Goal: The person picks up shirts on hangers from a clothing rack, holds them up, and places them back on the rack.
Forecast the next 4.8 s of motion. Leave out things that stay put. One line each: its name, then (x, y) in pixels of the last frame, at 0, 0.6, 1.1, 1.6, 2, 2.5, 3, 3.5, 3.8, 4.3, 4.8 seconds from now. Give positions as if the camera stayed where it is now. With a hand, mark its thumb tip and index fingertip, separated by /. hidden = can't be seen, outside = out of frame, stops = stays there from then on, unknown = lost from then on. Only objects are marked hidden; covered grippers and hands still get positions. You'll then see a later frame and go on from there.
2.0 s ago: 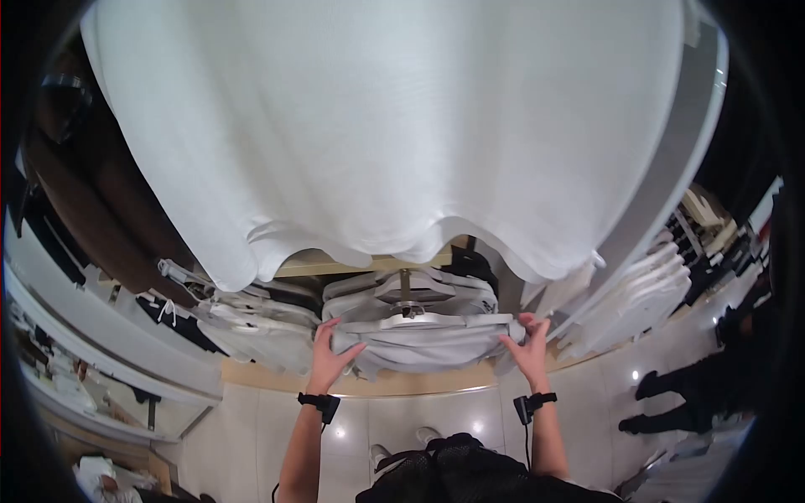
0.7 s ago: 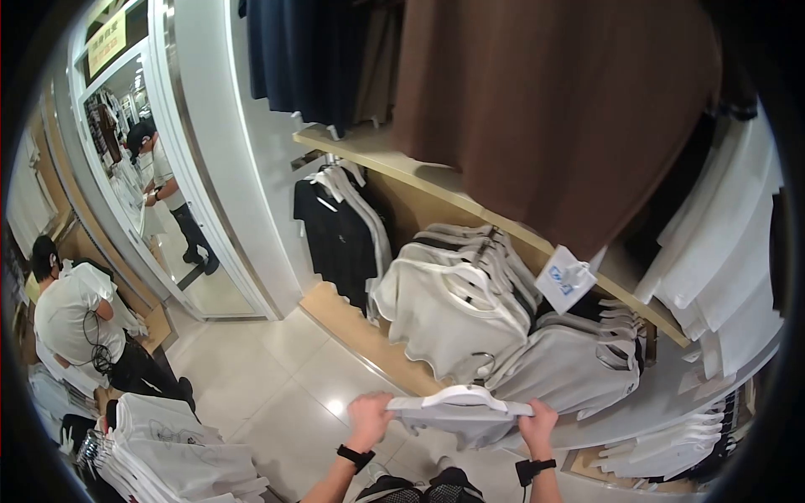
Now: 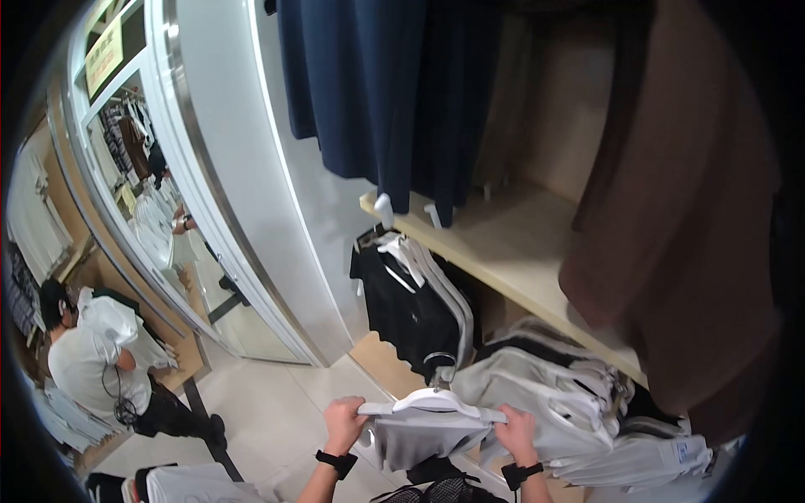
light grey T-shirt on white hanger: (428, 425) (396, 312) (380, 305) (387, 301) (394, 315) (388, 288) (383, 294) stops
left hand: (369, 409)/(361, 406) (349, 286)/(345, 282) (352, 280)/(347, 276) (360, 280)/(356, 269) (368, 292)/(363, 281) (373, 271)/(385, 239) (366, 277)/(372, 248) stops
right hand: (499, 416)/(498, 411) (452, 334)/(458, 327) (423, 335)/(431, 326) (425, 329)/(431, 319) (433, 347)/(440, 338) (422, 315)/(456, 290) (415, 320)/(442, 305) stops

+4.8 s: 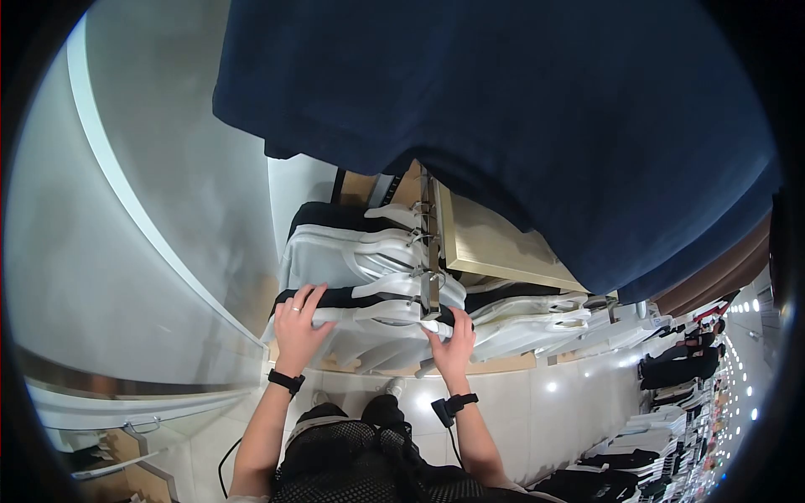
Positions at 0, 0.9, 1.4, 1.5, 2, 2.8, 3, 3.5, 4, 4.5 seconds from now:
light grey T-shirt on white hanger: (377, 328) (384, 331) (391, 340) (395, 345) (463, 405) (563, 413) (581, 395) (622, 355) (621, 331) (615, 334)
left hand: (330, 322)/(322, 284) (334, 321)/(322, 283) (329, 312)/(328, 309) (333, 320)/(332, 318) (424, 398)/(422, 391) (547, 394)/(544, 391) (565, 374)/(566, 369) (613, 345)/(613, 339) (614, 328)/(611, 324) (606, 334)/(604, 330)
right hand: (426, 326)/(452, 305) (432, 328)/(455, 304) (444, 344)/(452, 335) (444, 350)/(454, 342) (501, 411)/(508, 403) (579, 418)/(585, 416) (597, 399)/(602, 397) (629, 362)/(632, 359) (629, 332)/(631, 330) (625, 329)/(626, 327)

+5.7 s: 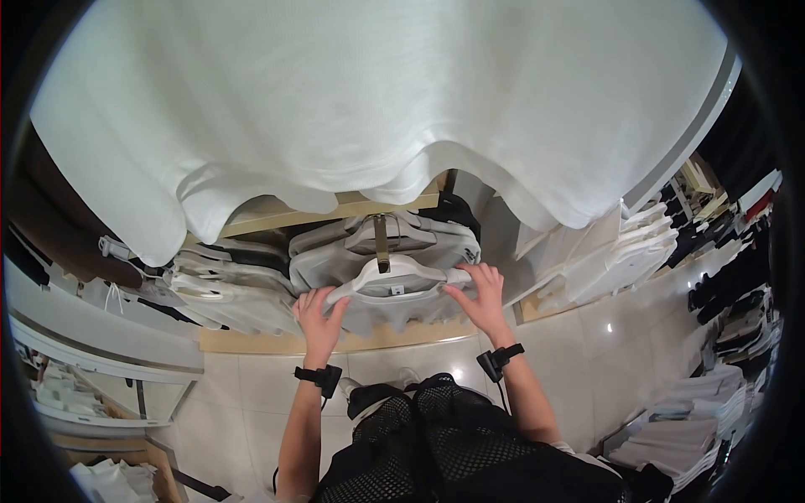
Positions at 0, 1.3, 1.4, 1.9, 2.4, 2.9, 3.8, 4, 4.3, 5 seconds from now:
right hand: (447, 287)/(460, 266) (454, 279)/(461, 272) (454, 279)/(461, 272) (464, 273)/(465, 276) (467, 269)/(464, 271) stops

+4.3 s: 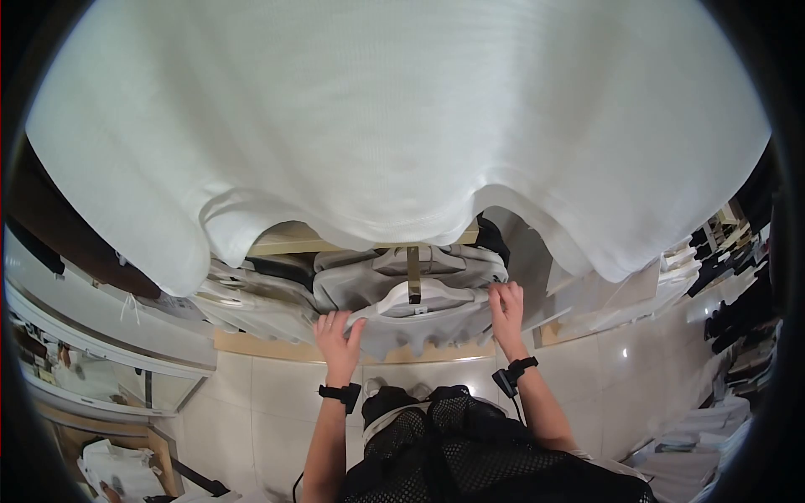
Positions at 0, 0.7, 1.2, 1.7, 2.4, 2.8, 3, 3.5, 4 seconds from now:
light grey T-shirt on white hanger: (420, 319) (421, 320) (426, 318) (429, 317) (425, 328) (410, 346) (413, 337) (434, 331) (428, 432)
left hand: (364, 316)/(351, 312) (362, 320)/(351, 316) (372, 318)/(359, 309) (372, 312)/(359, 301) (371, 317)/(352, 308) (365, 332)/(344, 324) (365, 338)/(342, 328) (369, 324)/(353, 316) (369, 440)/(352, 438)
right hand: (490, 289)/(489, 286) (492, 291)/(491, 289) (501, 290)/(498, 286) (508, 294)/(503, 290) (507, 300)/(505, 294) (468, 328)/(491, 307) (471, 327)/(490, 313) (511, 330)/(517, 330) (499, 415)/(506, 414)

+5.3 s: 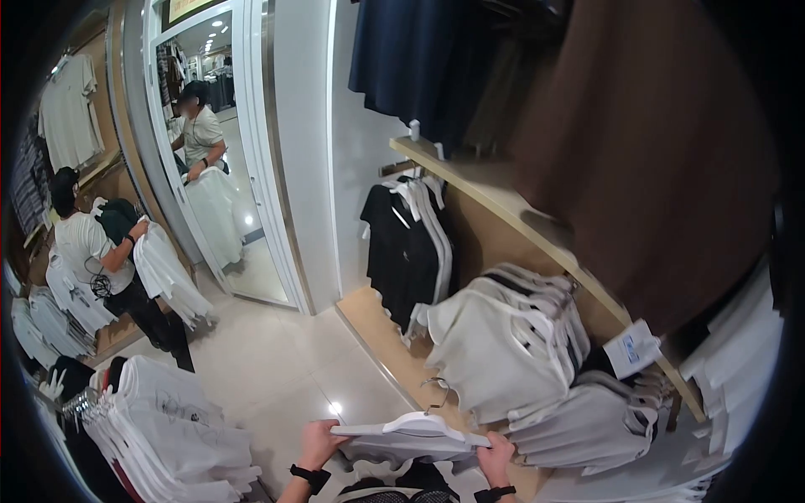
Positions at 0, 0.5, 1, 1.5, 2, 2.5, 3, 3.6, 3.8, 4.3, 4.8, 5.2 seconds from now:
light grey T-shirt on white hanger: (410, 441) (384, 325) (386, 266) (377, 284) (376, 278) (378, 277) (382, 266) (376, 273) (380, 276) (375, 276) (387, 284) (396, 293)
left hand: (354, 433)/(339, 432) (332, 317)/(319, 315) (343, 247)/(331, 245) (346, 260)/(336, 253) (359, 256)/(352, 244) (363, 255)/(356, 242) (369, 238)/(359, 228) (363, 250)/(356, 236) (360, 249)/(355, 235) (346, 235)/(345, 228) (351, 245)/(354, 236) (369, 250)/(373, 242)
right hand: (482, 441)/(488, 443) (446, 324)/(452, 324) (443, 287)/(447, 288) (427, 319)/(433, 311) (410, 314)/(424, 306) (413, 305)/(428, 299) (422, 300)/(429, 300) (420, 305)/(430, 303) (427, 311)/(438, 310) (424, 317)/(431, 321) (425, 338)/(431, 341) (423, 342)/(429, 352)

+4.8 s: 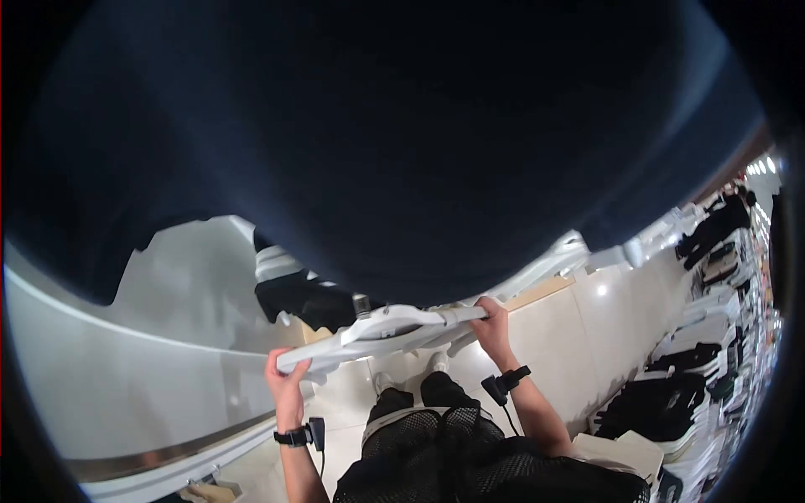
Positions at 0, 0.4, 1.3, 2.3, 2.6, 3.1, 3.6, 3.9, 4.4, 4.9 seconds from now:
light grey T-shirt on white hanger: (387, 337) (397, 329) (558, 347) (615, 228) (605, 201) (603, 212) (602, 228) (598, 236) (588, 244) (581, 248)
left hand: (307, 363)/(292, 353) (318, 339)/(306, 328) (516, 320)/(510, 315) (586, 210)/(582, 209) (582, 203)/(580, 204) (587, 220)/(578, 219) (604, 247)/(588, 245) (618, 256)/(603, 255) (606, 269)/(594, 271) (586, 285)/(572, 287)
right hand: (464, 317)/(472, 313) (466, 321)/(477, 319) (590, 363)/(597, 368) (635, 234)/(639, 236) (619, 197)/(624, 195) (615, 201)/(617, 199) (625, 228)/(614, 219) (623, 247)/(607, 241) (614, 251)/(603, 247) (610, 246)/(606, 245)

